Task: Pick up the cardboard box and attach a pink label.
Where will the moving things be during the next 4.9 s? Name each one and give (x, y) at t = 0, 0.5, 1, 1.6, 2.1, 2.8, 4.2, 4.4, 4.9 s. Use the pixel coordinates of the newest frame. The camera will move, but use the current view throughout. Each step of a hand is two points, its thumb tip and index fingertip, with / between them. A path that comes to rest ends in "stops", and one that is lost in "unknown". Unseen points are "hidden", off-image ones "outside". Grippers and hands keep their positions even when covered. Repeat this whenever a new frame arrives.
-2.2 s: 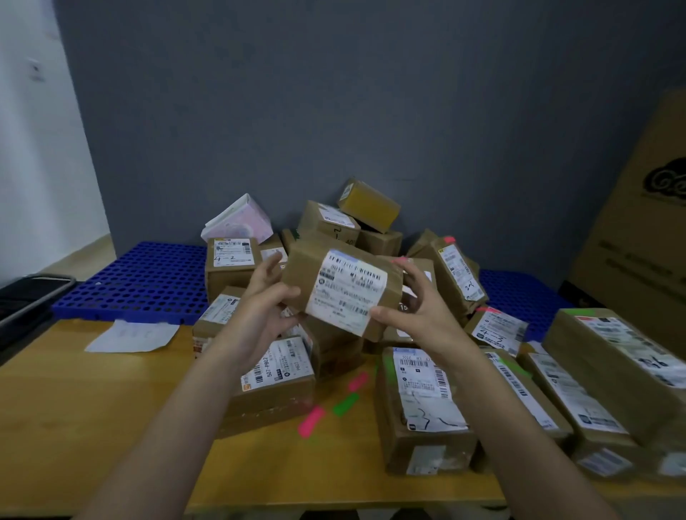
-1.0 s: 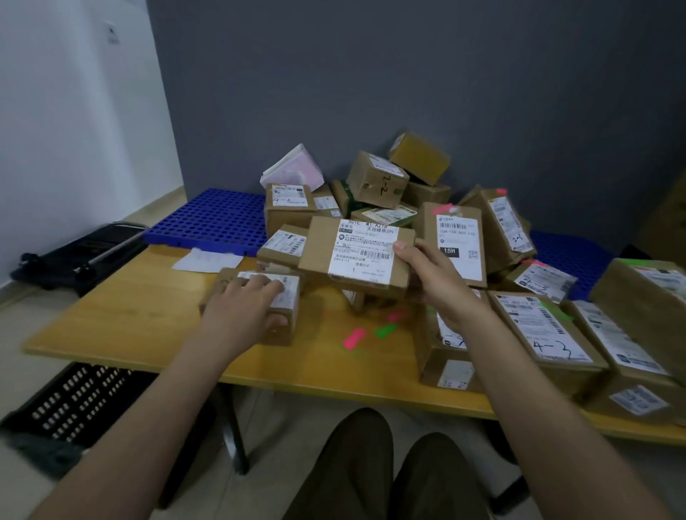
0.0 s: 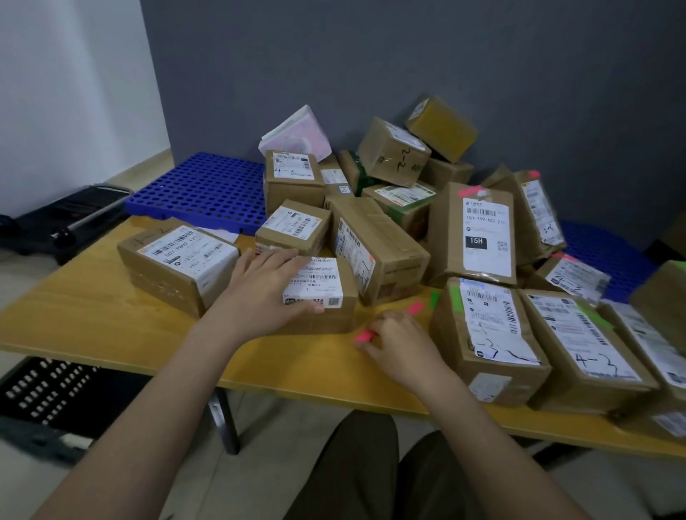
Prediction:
small flat cardboard box with white shipping label: (303, 293) (296, 287) (296, 287) (296, 287) (296, 287) (296, 287) (306, 294) (312, 298) (332, 259)
long cardboard box marked 3-1: (375, 249) (375, 249) (375, 249) (375, 249) (375, 249) (375, 249) (375, 249) (367, 241) (416, 189)
pad of pink sticky labels: (364, 337) (386, 277) (394, 257) (388, 287) (374, 282) (240, 231) (395, 354) stops
left hand: (329, 304)/(310, 251) (375, 257)/(382, 282) (396, 256)/(401, 269) (392, 277)/(400, 283) (380, 277)/(386, 279) (238, 230)/(241, 237) (337, 313)/(323, 243) (330, 320)/(340, 250) (360, 282)/(356, 214)
right hand: (354, 338)/(364, 335) (384, 279)/(384, 263) (404, 271)/(404, 264) (400, 293)/(397, 289) (379, 275)/(374, 281) (279, 246)/(287, 253) (382, 295)/(378, 292) (374, 250)/(380, 237) (430, 199)/(452, 166)

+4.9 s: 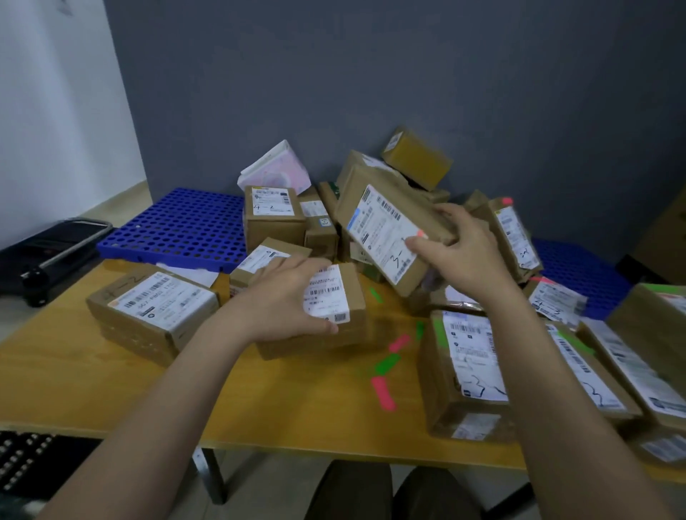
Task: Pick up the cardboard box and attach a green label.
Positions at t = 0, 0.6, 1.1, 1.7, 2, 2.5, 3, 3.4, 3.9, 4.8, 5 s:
small flat cardboard box with white shipping label: (311, 309) (355, 274) (349, 284) stops
long cardboard box marked 3-1: (393, 228) (476, 203) (464, 226) (427, 211) (400, 223) (322, 363) (310, 372) (319, 364) (326, 366) stops
pad of green sticky labels: (387, 365) (387, 365) (387, 365) (387, 365) (387, 365) (387, 365) (387, 365) (383, 366) (393, 281) (370, 267) (363, 274)
left hand: (342, 326)/(335, 254) (383, 282)/(345, 243) (422, 180)/(396, 180) (370, 167)/(360, 181) (371, 192)/(356, 195) (295, 311)/(302, 326) (293, 308)/(287, 308) (320, 314)/(305, 279) (340, 281)/(336, 275) (370, 262)/(373, 269) (366, 260)/(373, 266)
right hand: (407, 238)/(426, 204) (491, 222)/(519, 189) (512, 242)/(509, 202) (474, 236)/(467, 218) (429, 258)/(426, 240) (342, 358)/(345, 335) (376, 321)/(374, 332) (395, 371)/(380, 357) (399, 277)/(393, 274) (366, 281)/(374, 274) (370, 277)/(375, 273)

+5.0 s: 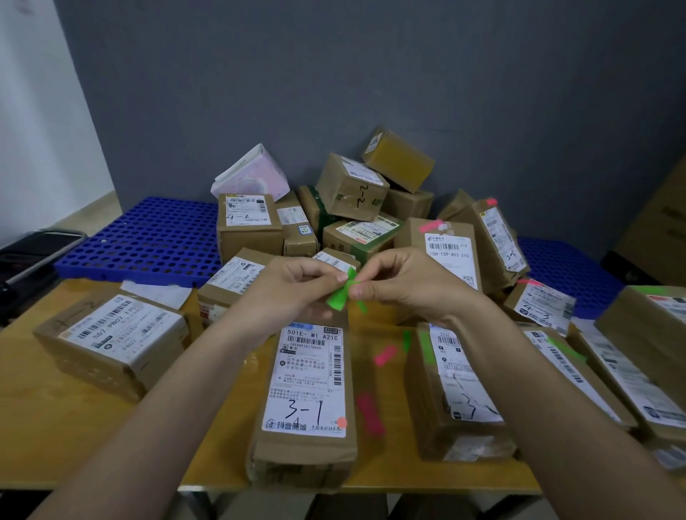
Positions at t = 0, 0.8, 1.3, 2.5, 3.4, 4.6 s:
pad of green sticky labels: (341, 292) (330, 279) (335, 276) (303, 288) (315, 283) (369, 366)
left hand: (344, 276)/(351, 283) (330, 263)/(338, 268) (333, 265)/(343, 268) (293, 295)/(294, 294) (308, 292)/(313, 290) (274, 283)/(287, 284)
right hand: (348, 295)/(353, 291) (343, 278)/(333, 275) (339, 287)/(342, 281) (335, 326)/(329, 327) (340, 275)/(328, 261) (359, 343)/(354, 333)

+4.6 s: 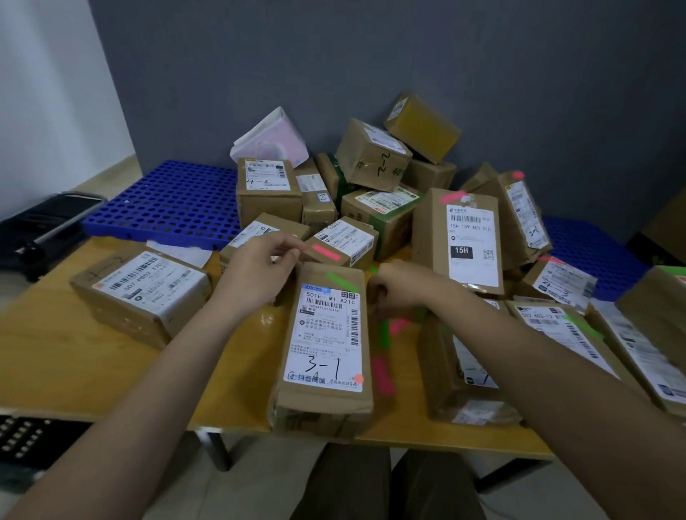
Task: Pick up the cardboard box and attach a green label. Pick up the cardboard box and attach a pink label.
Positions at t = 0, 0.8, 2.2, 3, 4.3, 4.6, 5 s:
small flat cardboard box with white shipping label: (341, 244) (349, 230) (387, 245) (393, 268) stops
small cardboard box with red-printed tape: (260, 238) (260, 238) (260, 238) (304, 155) (340, 187) (273, 197) (267, 230)
pink label strip: (326, 253) hidden (370, 221) hidden hidden (369, 238) (369, 238)
left hand: (295, 246)/(308, 247) (360, 257)/(324, 228) (358, 281)/(330, 223) (333, 201)/(266, 125) (313, 180)/(293, 173) (241, 188)/(221, 187) (247, 211)/(215, 222)
right hand: (374, 310)/(370, 301) (369, 235)/(375, 237) (378, 258)/(408, 222) (320, 175)/(327, 154) (378, 189)/(375, 175) (374, 213)/(365, 225) (389, 283)/(387, 291)

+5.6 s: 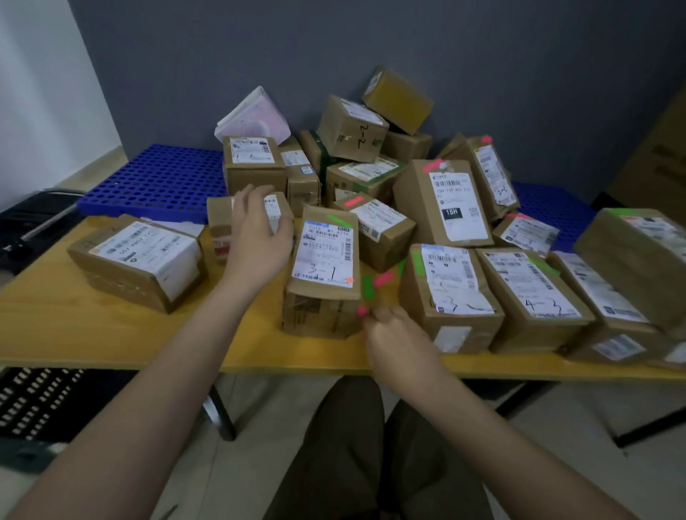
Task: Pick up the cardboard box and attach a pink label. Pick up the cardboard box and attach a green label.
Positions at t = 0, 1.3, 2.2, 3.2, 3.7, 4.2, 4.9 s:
pad of pink sticky labels: (364, 312) (303, 142) (253, 153) (205, 188) (213, 177) (377, 237) hidden
pink label strip: hidden hidden (253, 171) (224, 209) stops
left hand: (286, 210)/(273, 183) (302, 139)/(313, 149) (256, 158)/(262, 153) (203, 191)/(202, 194) (210, 183)/(214, 185) (308, 200)/(312, 196) (127, 235)/(50, 226)
right hand: (378, 335)/(367, 325) (300, 152)/(298, 150) (257, 149)/(256, 154) (227, 206)/(216, 187) (224, 177)/(216, 158) (372, 226)/(365, 216) (181, 245)/(195, 239)

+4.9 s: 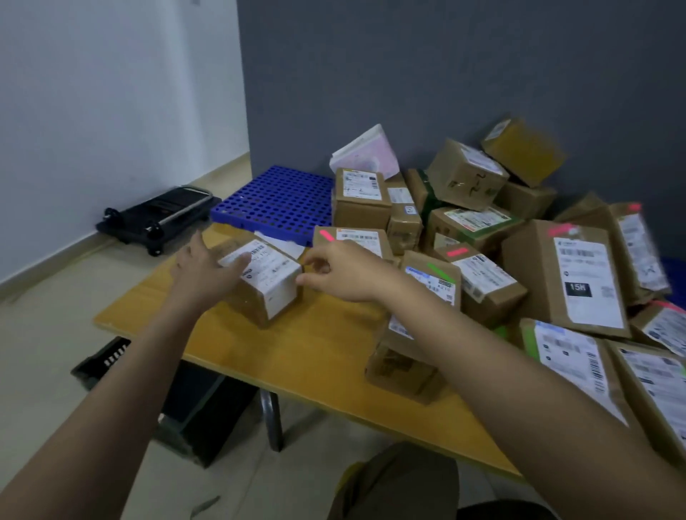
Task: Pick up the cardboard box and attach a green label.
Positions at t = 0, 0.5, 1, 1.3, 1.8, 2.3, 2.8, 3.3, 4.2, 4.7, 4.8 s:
cardboard box with 4-2 written on the cardboard: (255, 277) (246, 236) (300, 255) (306, 322) (322, 302) stops
pad of green sticky labels: (462, 346) (462, 346) (462, 346) (462, 346) (462, 346) hidden hidden hidden (484, 240) (448, 180) (439, 166)
left hand: (249, 252)/(195, 234) (233, 228)/(204, 207) (281, 219)/(278, 204) (303, 279)/(302, 274) (462, 262)/(454, 248) (434, 258)/(435, 244) (434, 251)/(439, 240) (422, 308)/(434, 296) (462, 242)/(464, 248) (440, 177)/(449, 174) (434, 171)/(442, 165)
right hand: (294, 275)/(304, 268) (290, 245)/(304, 249) (406, 213)/(396, 225) (467, 281)/(472, 293) (473, 309)/(477, 308) (477, 328)/(486, 330) (476, 336)/(476, 328) (472, 344)/(470, 338) (476, 246)/(499, 232) (458, 190)/(468, 187) (455, 177)/(463, 167)

